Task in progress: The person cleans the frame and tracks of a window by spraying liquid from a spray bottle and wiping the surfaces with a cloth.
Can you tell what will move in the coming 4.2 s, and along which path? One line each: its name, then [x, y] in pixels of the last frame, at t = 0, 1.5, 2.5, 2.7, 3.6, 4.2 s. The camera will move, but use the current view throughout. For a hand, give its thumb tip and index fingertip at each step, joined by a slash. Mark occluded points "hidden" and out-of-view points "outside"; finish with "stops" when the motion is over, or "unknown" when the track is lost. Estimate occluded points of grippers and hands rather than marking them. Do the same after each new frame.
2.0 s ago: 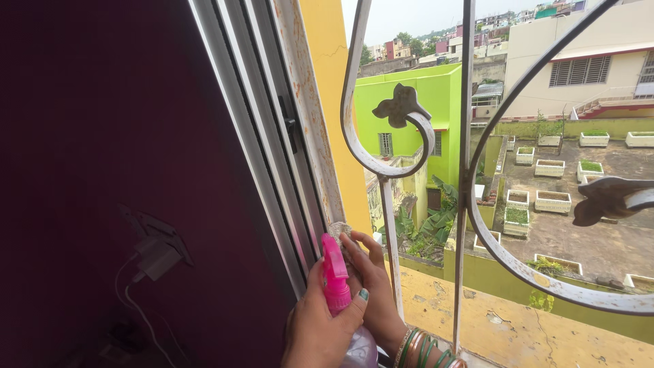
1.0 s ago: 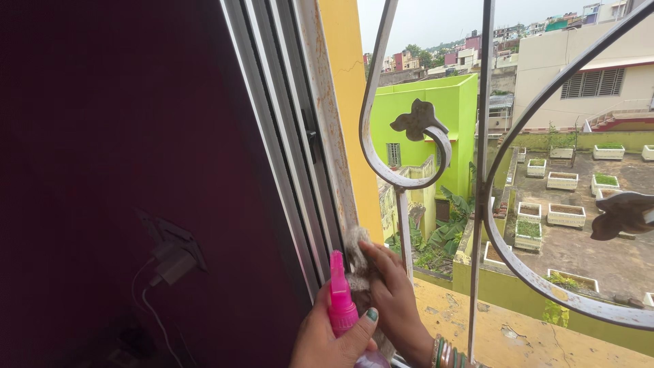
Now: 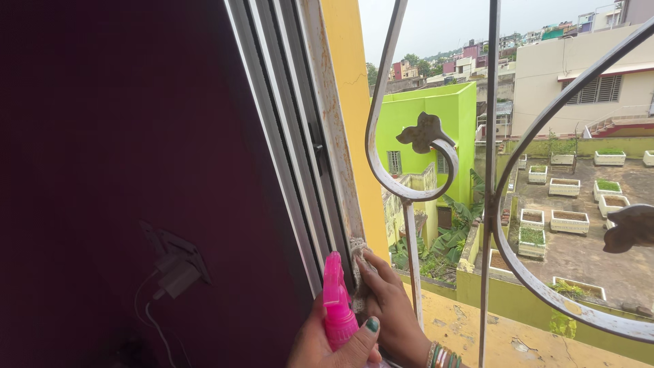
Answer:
clear spray bottle with pink trigger head: [341, 327] [315, 365] hidden hidden outside outside
grey knitted cleaning cloth: [358, 268] [376, 334] [301, 299] [320, 343] outside outside
left hand: [370, 324]/[340, 273] [339, 361]/[316, 330] unknown
right hand: [371, 290]/[358, 256] [383, 308]/[370, 295] [317, 352]/[280, 327] outside outside outside

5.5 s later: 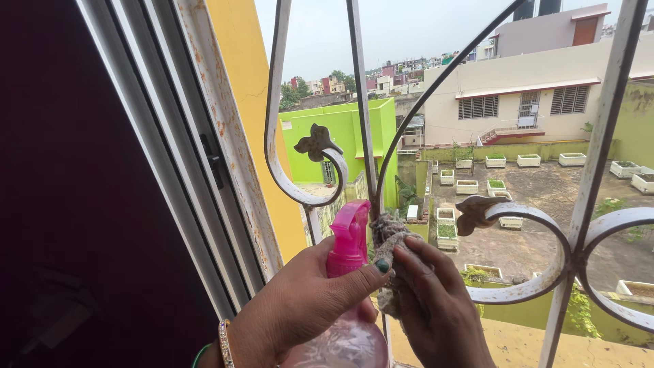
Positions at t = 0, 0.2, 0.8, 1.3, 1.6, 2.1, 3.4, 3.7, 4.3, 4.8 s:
clear spray bottle with pink trigger head: [347, 274] [349, 260] [333, 278] [328, 330] [342, 336] [356, 301] [324, 362] [326, 360] [329, 367] outside
grey knitted cleaning cloth: [389, 256] [393, 244] [381, 208] [375, 275] [384, 304] [407, 329] [377, 333] [370, 234] [364, 330] [381, 311]
left hand: [383, 269]/[377, 272] [381, 252]/[378, 264] [371, 274]/[358, 268] [362, 326]/[346, 297] [378, 337]/[369, 311] [391, 297]/[381, 296] [351, 357]/[327, 311] [350, 351]/[324, 309] [360, 354]/[332, 309] [366, 359]/[345, 314]
right hand: [400, 286]/[399, 247] [388, 294]/[381, 256] [379, 270]/[361, 224] [377, 325]/[363, 293] [379, 351]/[364, 319] [414, 318]/[421, 291] [382, 342]/[386, 295] [379, 284]/[359, 232] [379, 365]/[363, 343] [392, 303]/[397, 277]

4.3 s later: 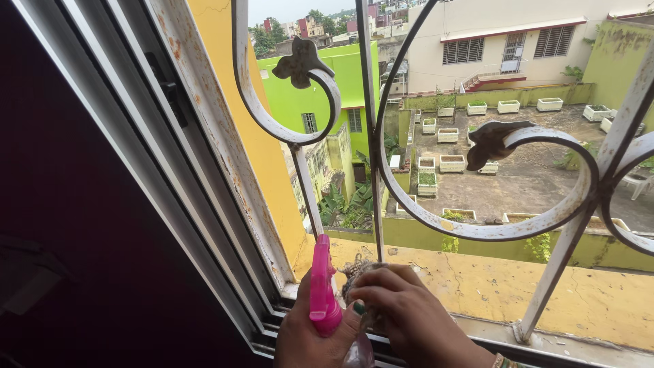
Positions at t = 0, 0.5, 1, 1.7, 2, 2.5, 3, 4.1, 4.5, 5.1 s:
clear spray bottle with pink trigger head: [326, 320] [338, 322] [339, 309] [326, 297] [330, 292] [336, 300] [333, 301] [323, 307] [283, 278] [275, 253]
grey knitted cleaning cloth: [361, 280] [380, 259] [384, 262] [378, 271] [378, 276] [401, 287] [401, 293] [386, 299] [354, 271] [324, 171]
left hand: [359, 305]/[325, 260] [366, 309]/[340, 264] [367, 303]/[343, 265] [351, 295]/[334, 252] [356, 289]/[334, 244] [366, 295]/[339, 252] [360, 299]/[336, 252] [349, 300]/[321, 256] [314, 268]/[295, 249] [309, 206]/[300, 209]
right hand: [379, 314]/[361, 292] [393, 250]/[396, 222] [380, 241]/[381, 214] [368, 265]/[366, 233] [372, 286]/[363, 258] [381, 273]/[367, 238] [383, 285]/[365, 259] [397, 309]/[393, 282] [362, 273]/[360, 231] [317, 188]/[342, 158]

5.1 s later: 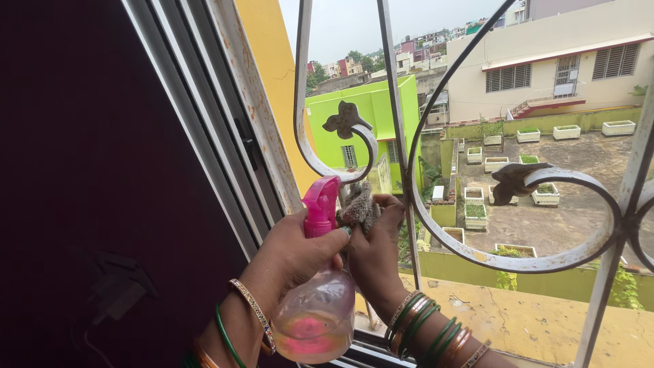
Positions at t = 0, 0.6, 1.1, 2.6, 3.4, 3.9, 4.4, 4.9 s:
clear spray bottle with pink trigger head: [319, 274] [318, 304] [329, 321] [329, 335] [327, 332] stops
grey knitted cleaning cloth: [359, 210] [359, 273] [346, 234] [358, 301] [354, 310] [338, 231] [413, 300] [352, 253]
left hand: [346, 238]/[339, 240] [341, 291]/[326, 270] [351, 307]/[325, 281] [345, 316]/[329, 290] [344, 316]/[328, 294] [340, 316]/[330, 307] [340, 317]/[335, 312] [340, 316]/[325, 293]
right hand: [353, 223]/[374, 199] [351, 259]/[366, 236] [340, 250]/[359, 221] [352, 306]/[366, 283] [365, 313]/[364, 293] [333, 262]/[323, 236] [361, 341]/[364, 339] [365, 238]/[372, 225]

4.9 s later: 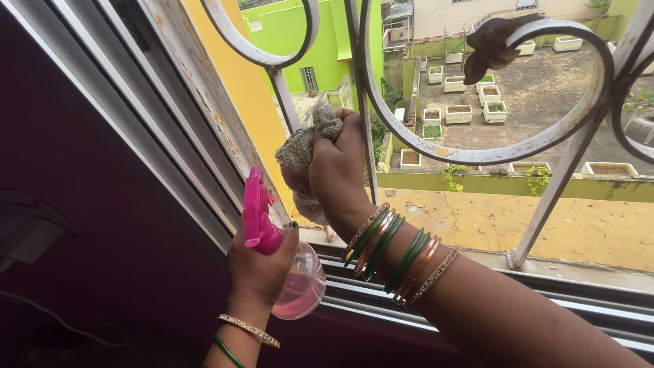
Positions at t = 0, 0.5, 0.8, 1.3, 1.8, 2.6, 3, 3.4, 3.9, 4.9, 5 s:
clear spray bottle with pink trigger head: [276, 247] [278, 250] [279, 247] [356, 239] [357, 236] [381, 253] [443, 244] [496, 238] [513, 238] [488, 226] [500, 229]
grey knitted cleaning cloth: [305, 158] [315, 201] [336, 248] [405, 195] [384, 175] [420, 255] [567, 197] [550, 196] [576, 197] [537, 221] [538, 202]
left hand: [295, 229]/[277, 207] [295, 233]/[279, 210] [299, 228]/[280, 208] [388, 227]/[371, 198] [392, 217]/[375, 213] [416, 253]/[399, 241] [489, 250]/[467, 225] [551, 256]/[535, 204] [571, 251]/[546, 188] [541, 240]/[519, 203] [553, 246]/[532, 210]
right hand: [319, 138]/[328, 124] [315, 208]/[336, 172] [341, 250]/[342, 218] [416, 178]/[415, 154] [374, 181]/[377, 149] [419, 255]/[425, 241] [572, 223]/[590, 159] [522, 227]/[526, 189] [538, 234]/[536, 207] [555, 200]/[544, 173] [536, 202]/[533, 167]

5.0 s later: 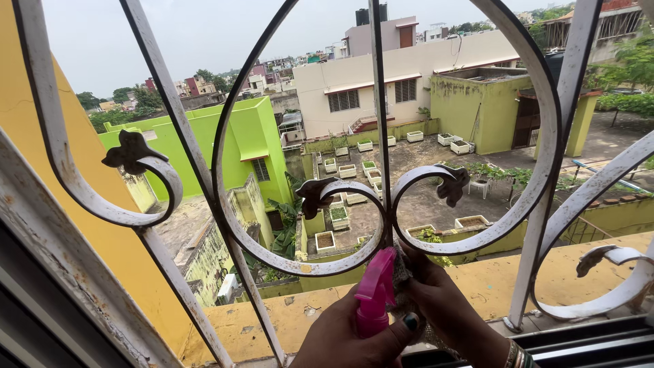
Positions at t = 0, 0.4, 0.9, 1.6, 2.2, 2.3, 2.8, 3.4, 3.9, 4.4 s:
clear spray bottle with pink trigger head: [372, 318] [373, 335] [366, 345] [366, 350] [366, 351] [354, 352] outside outside outside outside
grey knitted cleaning cloth: [402, 278] [397, 323] [408, 307] [430, 332] [439, 332] [457, 327] [441, 345] [400, 323] [400, 319] [308, 330]
left hand: [406, 325]/[392, 292] [405, 344]/[386, 313] [398, 354]/[371, 319] [395, 354]/[367, 305] [395, 355]/[364, 304] [384, 353]/[354, 304] outside/[271, 330] [284, 360]/outside [273, 367]/outside outside
right hand: [399, 280]/[391, 250] [397, 335]/[386, 308] [406, 311]/[391, 282] [435, 319]/[417, 305] [460, 329]/[443, 334] [475, 326]/[463, 332] [363, 358]/[359, 346] [344, 352]/[342, 352] [343, 346]/[342, 347] [306, 314]/[296, 302]

